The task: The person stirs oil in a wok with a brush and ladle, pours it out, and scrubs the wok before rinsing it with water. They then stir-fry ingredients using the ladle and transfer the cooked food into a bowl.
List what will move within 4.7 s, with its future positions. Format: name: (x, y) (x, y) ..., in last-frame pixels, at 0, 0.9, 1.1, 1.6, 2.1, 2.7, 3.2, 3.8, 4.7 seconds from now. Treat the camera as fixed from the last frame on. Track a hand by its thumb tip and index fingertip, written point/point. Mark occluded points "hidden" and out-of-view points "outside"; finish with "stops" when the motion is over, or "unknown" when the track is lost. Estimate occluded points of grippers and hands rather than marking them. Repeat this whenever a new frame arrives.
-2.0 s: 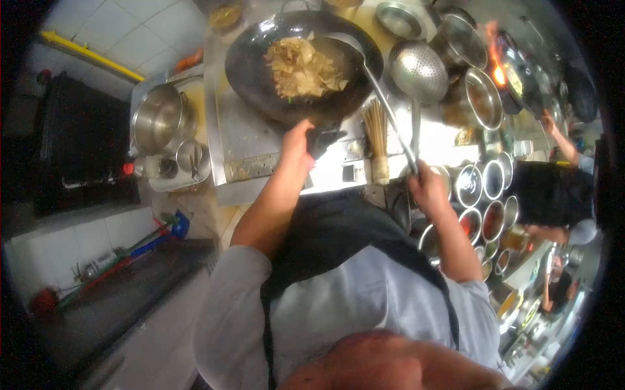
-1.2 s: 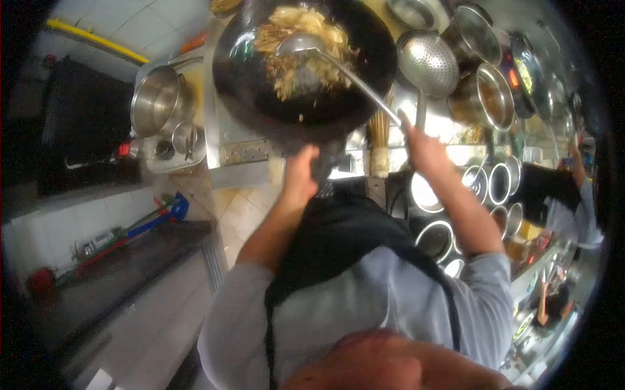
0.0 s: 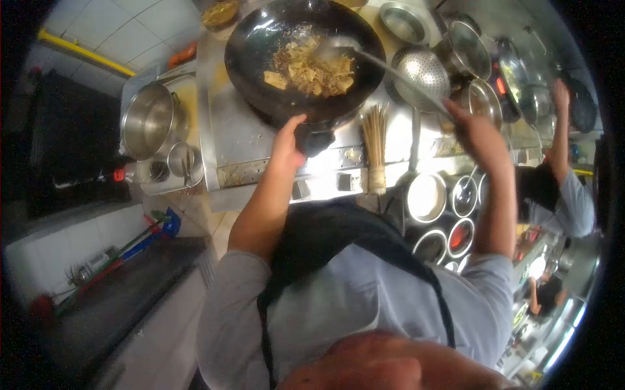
black wok: (305, 60) (300, 94) (302, 96) (301, 77) (305, 65) (299, 60) (300, 72) (316, 98) (316, 112)
long steel ladle with wooden grip: (398, 75) (401, 130) (390, 149) (385, 117) (356, 63) (355, 105) (373, 83) (397, 140) (435, 144)
dark cloth: (313, 137) (322, 164) (325, 172) (323, 154) (318, 140) (314, 139) (319, 147) (331, 165) (340, 200)
stir-fried food slices: (311, 68) (294, 98) (307, 99) (307, 76) (308, 67) (302, 64) (306, 74) (314, 102) (316, 107)
left hand: (305, 117)/(309, 113) (317, 167)/(321, 156) (317, 155)/(322, 149) (311, 142)/(315, 141) (310, 120)/(318, 120) (306, 120)/(310, 121) (308, 137)/(313, 136) (321, 150)/(329, 150) (331, 181)/(337, 174)
right hand: (461, 126)/(445, 98) (478, 203)/(466, 164) (471, 205)/(452, 171) (418, 203)/(426, 175) (388, 120)/(388, 90) (402, 170)/(398, 134) (394, 156)/(403, 129) (412, 220)/(416, 193) (439, 230)/(446, 202)

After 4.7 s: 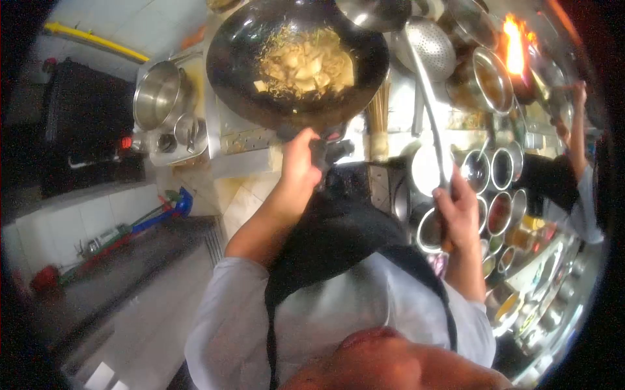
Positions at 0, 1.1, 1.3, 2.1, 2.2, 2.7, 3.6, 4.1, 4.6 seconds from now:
black wok: (298, 61) (273, 92) (285, 91) (393, 316) (394, 330) (383, 351) (396, 340) (393, 353) (403, 327)
long steel ladle with wooden grip: (426, 90) (338, 154) (357, 184) (324, 376) outside outside (300, 387) outside (332, 377)
dark cloth: (326, 150) (252, 180) (260, 188) (292, 317) (283, 320) (288, 321) (294, 311) (301, 331) (315, 296)
stir-fried food slices: (305, 63) (284, 96) (297, 95) (380, 325) (382, 341) (387, 325) (391, 317) (391, 329) (393, 321)
left hand: (315, 128)/(324, 124) (260, 174)/(264, 172) (268, 181)/(271, 182) (302, 315)/(307, 313) (301, 320)/(307, 318) (301, 328)/(309, 325) (312, 318)/(322, 313) (318, 338)/(320, 334) (320, 301)/(322, 301)
right hand: (439, 188)/(446, 157) (340, 234)/(360, 205) (340, 258)/(368, 230) (300, 385)/(308, 375) outside/(300, 387) outside (255, 380)/(276, 387) outside (287, 386)/outside

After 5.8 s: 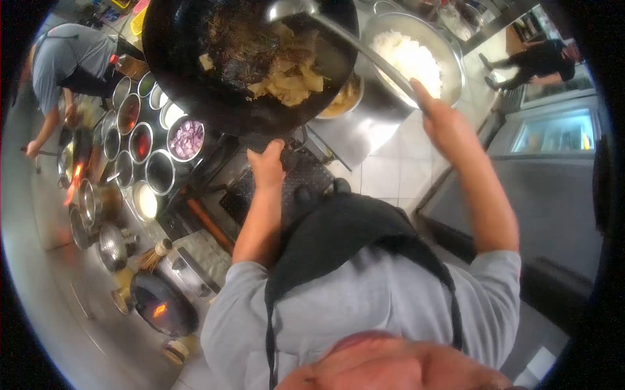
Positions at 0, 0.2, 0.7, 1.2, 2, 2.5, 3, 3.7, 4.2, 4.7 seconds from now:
black wok: (250, 54) (251, 46) (248, 45) (240, 43) (233, 38) (231, 38) (222, 48) (208, 68) (181, 159) (166, 281)
long steel ladle with wooden grip: (369, 54) (390, 88) (377, 76) (396, 85) (324, 54) (362, 73) (375, 61) (410, 80) (285, 133) (135, 218)
dark cloth: (269, 146) (267, 141) (261, 130) (258, 123) (256, 118) (259, 117) (256, 127) (264, 157) (261, 231) (216, 266)
stir-fried food slices: (288, 76) (287, 84) (306, 85) (328, 90) (328, 90) (328, 90) (328, 90) (328, 90) (328, 90) hidden
left hand: (280, 142)/(273, 134) (277, 132)/(271, 122) (277, 121)/(269, 110) (272, 115)/(264, 105) (271, 110)/(265, 100) (272, 112)/(264, 100) (266, 118)/(256, 108) (256, 142)/(248, 136) (248, 230)/(251, 214) (206, 273)/(205, 269)
right hand: (432, 117)/(419, 82) (455, 141)/(441, 104) (435, 132)/(419, 98) (467, 129)/(446, 101) (414, 104)/(395, 73) (448, 112)/(424, 86) (443, 108)/(425, 81) (479, 133)/(465, 103) (371, 135)/(351, 124) (176, 199)/(167, 201)

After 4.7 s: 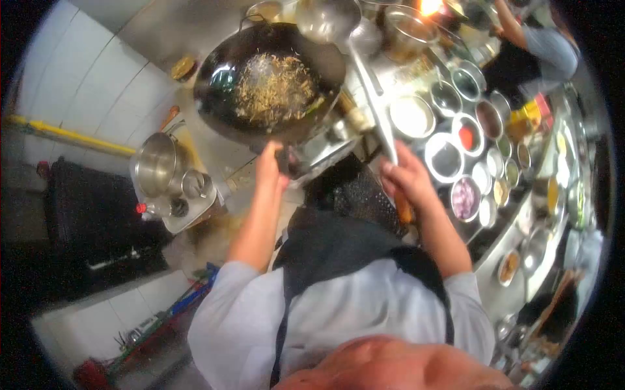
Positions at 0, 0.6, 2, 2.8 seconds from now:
black wok: (270, 86) (262, 65) (259, 72) (262, 73)
long steel ladle with wooden grip: (371, 97) hidden (348, 34) hidden
dark cloth: (287, 160) (298, 93) (290, 101) (281, 171)
left hand: (280, 146)/(284, 145) (275, 82)/(284, 83) (278, 96)/(283, 98) (280, 168)/(276, 172)
right hand: (388, 169)/(381, 145) (280, 15)/(279, 21) (390, 48)/(376, 48) (343, 18)/(346, 19)

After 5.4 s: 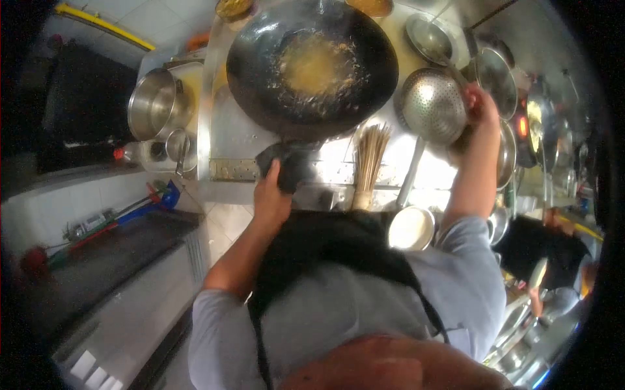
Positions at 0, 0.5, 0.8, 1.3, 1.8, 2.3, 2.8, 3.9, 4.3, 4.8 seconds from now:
long steel ladle with wooden grip: (453, 70) (427, 122) (349, 126) (253, 93) (238, 87) (243, 100) (251, 105) (240, 94) (237, 84) (259, 90)
dark cloth: (287, 166) (259, 177) (263, 186) stops
bamboo wok brush: (368, 168) (368, 168) (368, 168) (369, 162) (358, 58) (310, 65) (314, 64) (320, 73) (340, 66) outside
left hand: (292, 175)/(282, 157) (264, 184)/(256, 166) (263, 213)/(259, 187) (219, 162)/(216, 143) (174, 136)/(186, 111) (177, 135)/(187, 121) (203, 150)/(206, 144) (178, 127)/(183, 102) (175, 110)/(182, 82) (217, 140)/(207, 139)
right hand: (471, 80)/(469, 86) (455, 174)/(450, 167) (351, 183)/(364, 158) (360, 191)/(385, 176) (374, 116)/(383, 70) (361, 68)/(330, 54) (343, 65)/(345, 63) (356, 75)/(352, 72) (375, 71)/(367, 64) (393, 7)/outside

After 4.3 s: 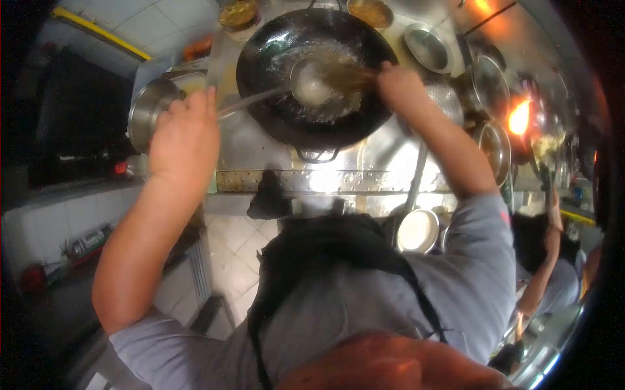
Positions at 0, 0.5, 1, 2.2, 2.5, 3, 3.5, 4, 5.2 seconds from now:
long steel ladle with wooden grip: (260, 97) (270, 102) (245, 117) (152, 122) (152, 128) stops
dark cloth: (269, 198) (269, 198) (269, 198) (269, 198) (269, 198) (270, 199) (262, 200) (281, 190) (303, 168)
bamboo wok brush: (350, 78) (395, 0) outside (319, 107) (325, 48) (324, 46) (356, 124) (317, 119) (336, 74)
left hand: (198, 121)/(205, 92) (230, 153)/(218, 152) (211, 186)/(204, 186) (165, 149)/(162, 158) (241, 180)/(232, 176) (273, 209)/(262, 198) (258, 217)/(258, 199) (275, 182)/(279, 175) (288, 145)/(301, 144)
right hand: (386, 84)/(377, 77) (407, 25)/outside (380, 17)/outside (343, 117)/(349, 111) (346, 66)/(351, 64) (341, 67)/(341, 59) (385, 131)/(375, 111) (344, 116)/(341, 107) (367, 79)/(370, 76)

